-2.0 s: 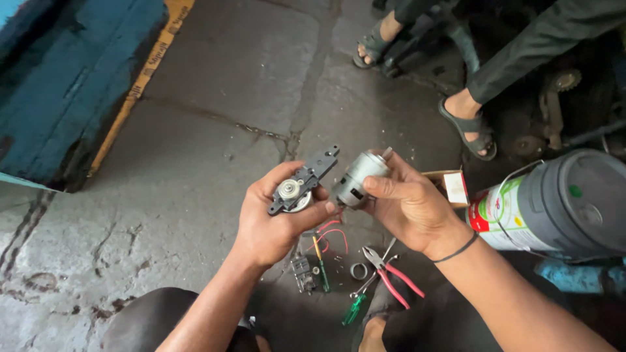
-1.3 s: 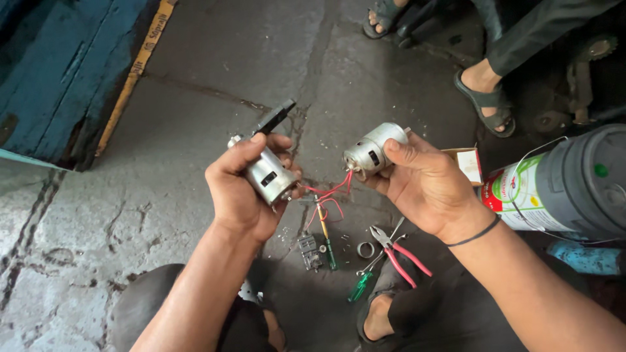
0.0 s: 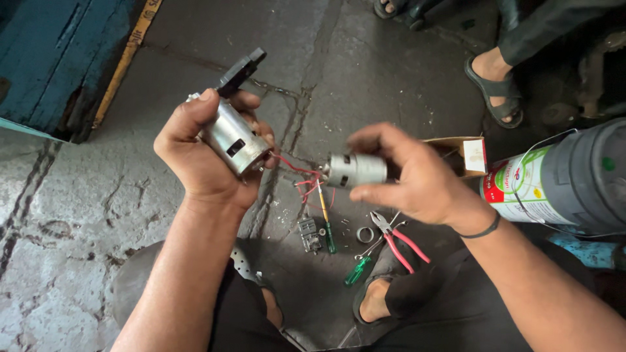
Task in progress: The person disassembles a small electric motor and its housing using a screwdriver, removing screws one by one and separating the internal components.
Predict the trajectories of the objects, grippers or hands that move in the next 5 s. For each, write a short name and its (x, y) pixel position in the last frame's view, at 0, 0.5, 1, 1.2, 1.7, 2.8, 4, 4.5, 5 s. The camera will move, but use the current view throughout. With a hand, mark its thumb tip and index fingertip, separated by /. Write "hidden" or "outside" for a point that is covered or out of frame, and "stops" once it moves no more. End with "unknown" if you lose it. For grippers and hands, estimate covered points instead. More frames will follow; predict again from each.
silver motor with black plastic bracket: (233, 132) (266, 145) (287, 147) (288, 147) (289, 145) (295, 141) (285, 124) (305, 153) (324, 176)
silver cylindrical motor with red wires: (356, 170) (354, 225) (367, 217) (365, 210) (364, 203) (366, 192) (314, 190) hidden hidden
left hand: (205, 95)/(244, 101) (253, 106)/(280, 118) (281, 108)/(298, 123) (280, 105)/(299, 122) (281, 104)/(293, 117) (285, 101)/(289, 115) (306, 140)/(304, 126) (326, 174)/(319, 154) (339, 196)/(336, 165)
right hand: (356, 197)/(351, 143) (353, 205)/(332, 208) (345, 178)/(320, 191) (337, 168)/(324, 184) (336, 177)/(327, 183) (346, 161)/(344, 174) (304, 204)/(308, 155) (363, 153)/(361, 95) (336, 189)/(351, 142)

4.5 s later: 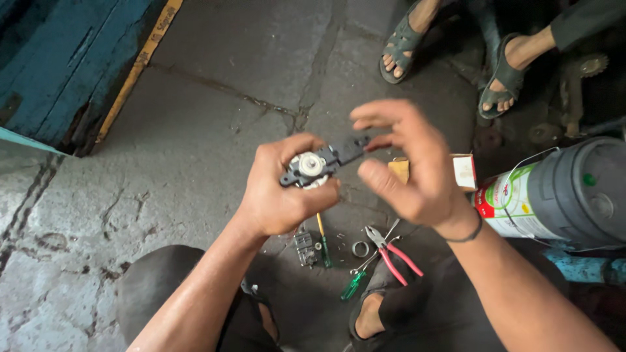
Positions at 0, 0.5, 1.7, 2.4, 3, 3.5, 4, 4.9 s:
silver motor with black plastic bracket: (315, 166) (333, 187) (335, 172) (302, 138) (289, 131) (301, 131) (341, 186) (343, 171)
silver cylindrical motor with red wires: hidden hidden hidden hidden hidden hidden (319, 237) (301, 234)
green-handled screwdriver with yellow shaft: (322, 235) (322, 235) (322, 235) (322, 235) (336, 225) (356, 185) (379, 137) (387, 134)
left hand: (334, 185)/(327, 168) (345, 206)/(343, 178) (349, 172)/(334, 159) (329, 146)/(309, 131) (327, 139)/(304, 128) (335, 152)/(320, 130) (347, 221)/(350, 194) (350, 202)/(344, 190)
right hand: (369, 167)/(368, 116) (344, 199)/(358, 156) (346, 189)/(372, 154) (338, 253)/(339, 245) (334, 266)/(336, 253) (360, 167)/(366, 163) (398, 121)/(399, 108) (384, 135)/(378, 131)

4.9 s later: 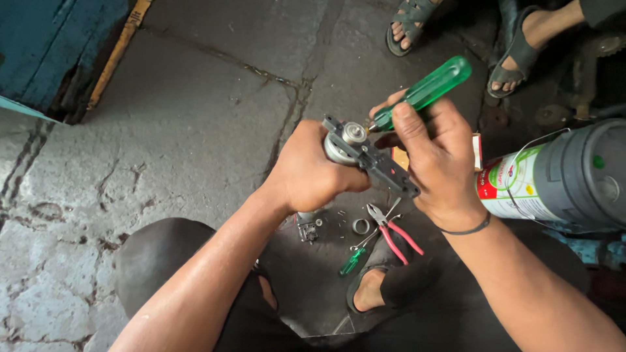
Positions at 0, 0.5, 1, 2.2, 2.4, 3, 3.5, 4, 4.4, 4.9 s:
silver motor with black plastic bracket: (354, 148) (352, 167) (346, 159) (340, 199) (341, 199) (339, 186) (339, 188) (336, 170) (314, 135) (313, 143)
green-handled screwdriver with yellow shaft: (401, 109) (406, 124) (428, 105) (395, 140) (397, 138) (384, 136) (377, 146) (379, 132) (437, 101) (453, 124)
left hand: (360, 181)/(354, 169) (353, 198)/(355, 174) (353, 191)/(363, 163) (338, 232)/(350, 209) (339, 231)/(348, 207) (339, 222)/(346, 200) (339, 219)/(340, 199) (339, 192)/(341, 172) (316, 147)/(316, 128) (316, 153)/(317, 136)
right hand: (402, 110)/(394, 105) (409, 135)/(397, 125) (414, 112)/(417, 100) (463, 71)/(475, 43) (457, 74)/(461, 50) (433, 86)/(432, 60) (408, 106)/(403, 83) (416, 97)/(408, 80) (564, 44)/(520, 78) outside/(614, 117)

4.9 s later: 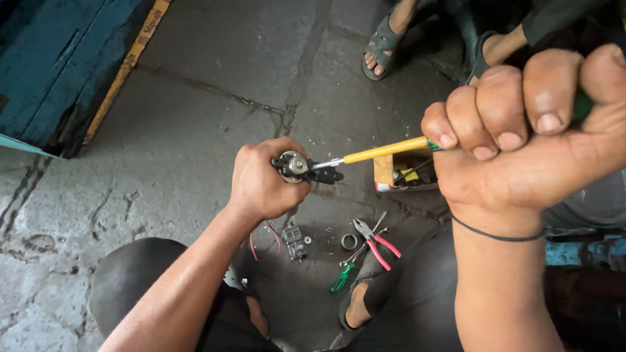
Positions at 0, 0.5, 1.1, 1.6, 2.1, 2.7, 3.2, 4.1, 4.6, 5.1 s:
silver motor with black plastic bracket: (296, 168) (298, 167) (295, 164) (302, 153) (288, 167) (284, 180) (293, 175) (178, 185) (192, 140) (230, 142)
green-handled screwdriver with yellow shaft: (425, 143) (413, 147) (399, 142) (396, 101) (383, 114) (373, 132) (373, 112) (252, 88) (309, 56) (331, 59)
left hand: (300, 177)/(300, 161) (299, 177)/(300, 161) (297, 174)/(297, 158) (310, 158)/(301, 147) (291, 168)/(283, 159) (287, 179)/(277, 171) (300, 180)/(292, 172) (185, 181)/(174, 178) (190, 149)/(186, 139) (237, 149)/(229, 137)
right hand: (617, 52)/(546, 133) outside/(542, 141) (576, 59)/(518, 140) outside/(465, 54) (498, 11)/(454, 71) (470, 28)/(447, 96) outside/(435, 62) outside outside/(349, 5) outside/(383, 21)

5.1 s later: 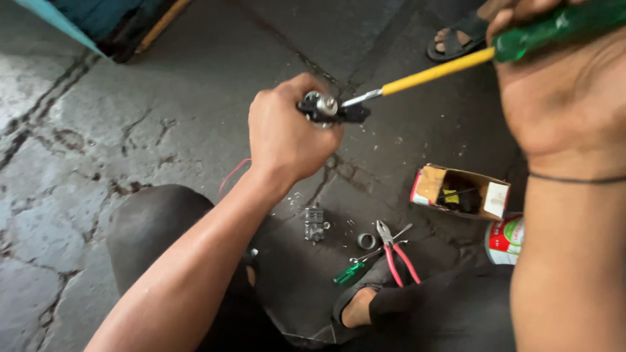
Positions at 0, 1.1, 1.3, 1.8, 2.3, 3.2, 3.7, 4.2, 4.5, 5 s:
silver motor with black plastic bracket: (327, 109) (376, 158) (371, 158) (360, 152) (355, 138) (335, 125) (338, 144) (340, 132) (375, 166) (374, 157)
green-handled screwdriver with yellow shaft: (491, 53) (521, 140) (510, 136) (500, 123) (502, 103) (458, 108) (447, 127) (479, 114) (494, 129) (392, 107)
left hand: (331, 118)/(327, 102) (381, 170)/(380, 155) (374, 170)/(372, 156) (361, 163)/(362, 150) (365, 157)/(357, 138) (342, 134)/(332, 118) (339, 148)/(335, 139) (350, 145)/(341, 133) (378, 193)/(388, 166) (385, 182)/(380, 163)
right hand: outside/(598, 28) outside outside outside outside/(610, 80) (582, 57)/(546, 66) (559, 82)/(527, 107) (612, 68)/(579, 95) (617, 46)/(572, 76) outside

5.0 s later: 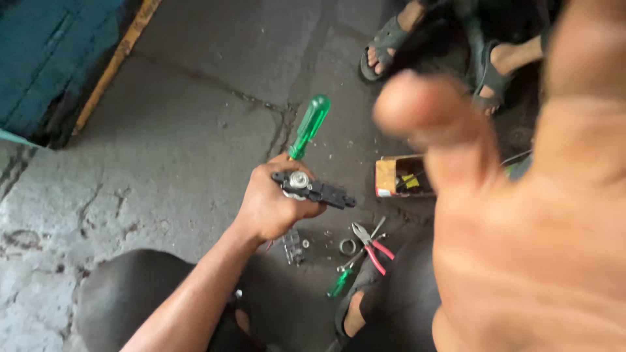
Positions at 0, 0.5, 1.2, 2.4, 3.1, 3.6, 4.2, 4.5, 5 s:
silver motor with black plastic bracket: (302, 187) (293, 178) (289, 180) (291, 183) (276, 175) (277, 178) (282, 178) (280, 176) (273, 173)
silver cylindrical motor with red wires: hidden (292, 224) (286, 229) hidden hidden (282, 220) (271, 225) (265, 227) (255, 230)
green-handled screwdriver with yellow shaft: (304, 137) (291, 129) (286, 130) (293, 139) (413, 121) (391, 126) (385, 125) (379, 120) (364, 116)
left hand: (319, 208)/(310, 191) (312, 202)/(299, 185) (307, 202)/(297, 187) (299, 202)/(291, 183) (285, 193)/(275, 179) (286, 189)/(281, 175) (286, 185)/(279, 176) (287, 181)/(276, 173) (277, 179)/(268, 169)
right hand: (470, 167)/(486, 84) (422, 154)/(453, 90) (439, 135)/(468, 49) (319, 103)/(305, 96) (535, 38)/(503, 73) (520, 43)/(489, 92) (500, 42)/(459, 58) (460, 31)/(452, 39) (469, 28)/(427, 47)

